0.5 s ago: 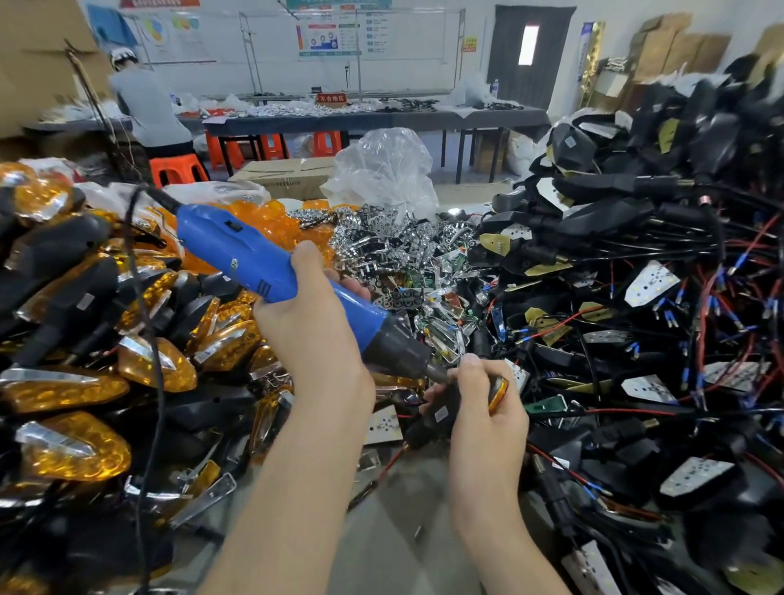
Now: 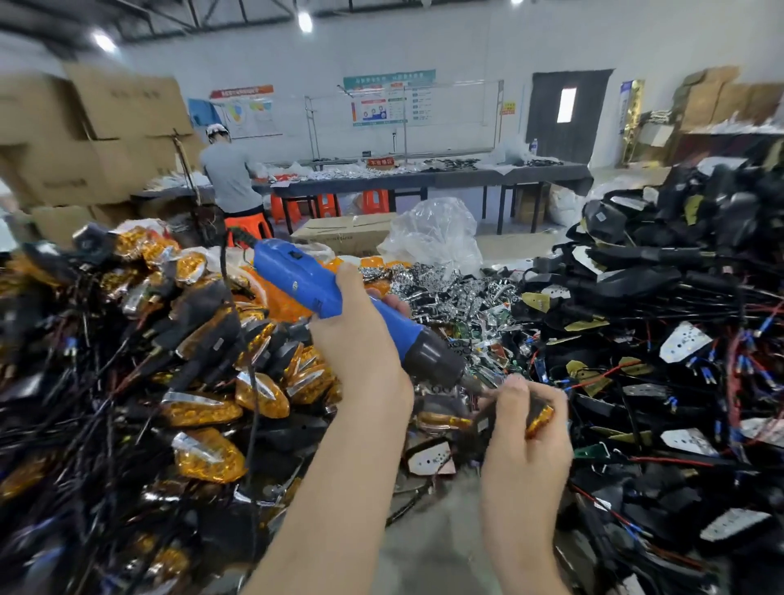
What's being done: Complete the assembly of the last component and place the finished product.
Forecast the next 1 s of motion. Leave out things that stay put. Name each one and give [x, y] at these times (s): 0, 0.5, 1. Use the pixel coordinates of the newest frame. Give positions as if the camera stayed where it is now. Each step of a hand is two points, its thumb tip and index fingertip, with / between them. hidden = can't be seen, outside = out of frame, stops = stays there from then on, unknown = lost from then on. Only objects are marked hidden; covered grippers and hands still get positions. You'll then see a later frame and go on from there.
blue electric screwdriver: [355, 310] [416, 339] [357, 352]
black turn signal lamp with amber lens: [502, 420] [436, 355] [203, 137]
left hand: [351, 268]/[352, 282] [415, 345]/[448, 367] [167, 148]/[177, 201]
right hand: [527, 386]/[510, 392] [429, 333]/[427, 320] [287, 109]/[295, 120]

